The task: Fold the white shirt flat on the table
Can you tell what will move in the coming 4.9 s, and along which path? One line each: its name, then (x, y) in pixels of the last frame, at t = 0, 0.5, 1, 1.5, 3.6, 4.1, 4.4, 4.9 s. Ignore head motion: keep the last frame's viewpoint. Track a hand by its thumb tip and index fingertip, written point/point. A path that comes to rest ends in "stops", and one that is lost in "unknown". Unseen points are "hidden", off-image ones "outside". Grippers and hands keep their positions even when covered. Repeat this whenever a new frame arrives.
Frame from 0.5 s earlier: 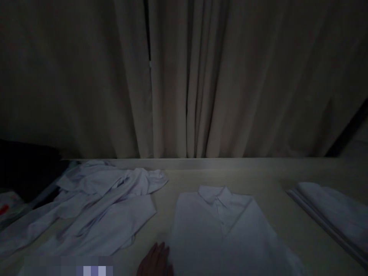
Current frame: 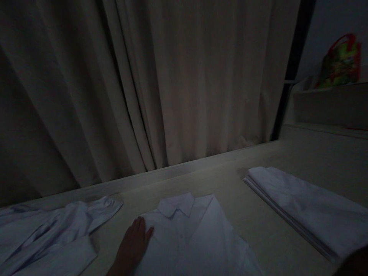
white collared shirt: (184, 257) (184, 257) (187, 263) (182, 265) outside outside outside outside
left hand: (150, 230)/(144, 221) (147, 232)/(145, 223) (135, 219)/(133, 225) (128, 221)/(128, 229) unknown

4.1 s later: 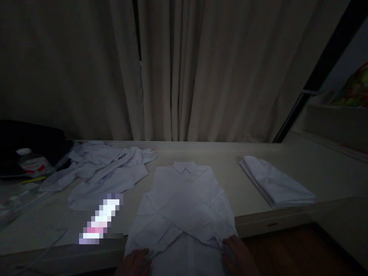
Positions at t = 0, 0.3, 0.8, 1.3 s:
right hand: (228, 255)/(224, 245) (223, 247)/(221, 246) (231, 251)/(225, 249) (231, 254)/(227, 253)

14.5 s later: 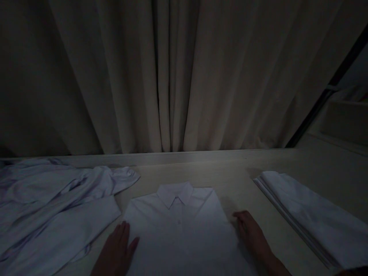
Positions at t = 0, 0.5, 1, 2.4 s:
white collared shirt: (180, 250) (181, 244) (180, 244) (178, 240)
right hand: (240, 222)/(233, 217) (217, 190)/(213, 191) (218, 186)/(216, 186) (213, 189)/(211, 187)

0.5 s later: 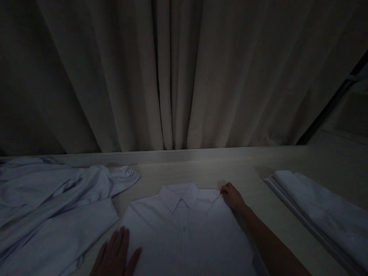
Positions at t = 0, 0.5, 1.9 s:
left hand: (124, 263)/(137, 248) (131, 257)/(131, 238) unknown

